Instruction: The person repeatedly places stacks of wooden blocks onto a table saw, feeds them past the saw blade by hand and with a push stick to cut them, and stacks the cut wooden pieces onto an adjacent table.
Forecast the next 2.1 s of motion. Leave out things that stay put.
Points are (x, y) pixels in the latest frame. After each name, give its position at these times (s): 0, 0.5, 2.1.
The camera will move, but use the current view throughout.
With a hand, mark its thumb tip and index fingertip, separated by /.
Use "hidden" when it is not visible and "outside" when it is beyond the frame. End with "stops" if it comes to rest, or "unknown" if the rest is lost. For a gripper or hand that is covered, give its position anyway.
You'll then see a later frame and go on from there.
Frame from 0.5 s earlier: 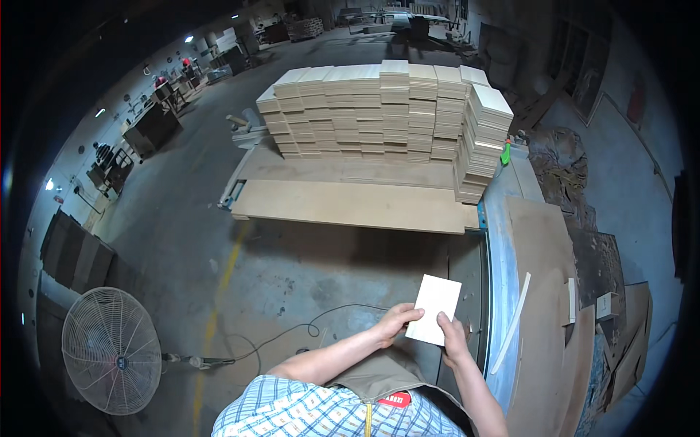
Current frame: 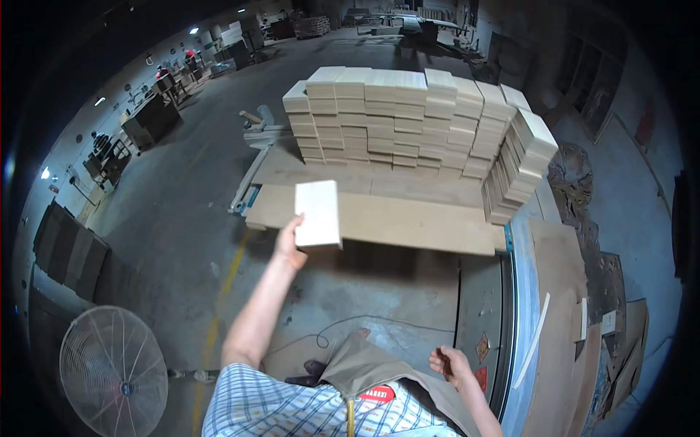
small stack of pale wooden blocks: (317, 214) (272, 88) hidden
left hand: (301, 214)/(311, 210) (262, 81)/(269, 86) (374, 278)/(378, 277)
right hand: (443, 346)/(437, 349) (413, 317)/(409, 319) (513, 376)/(525, 377)

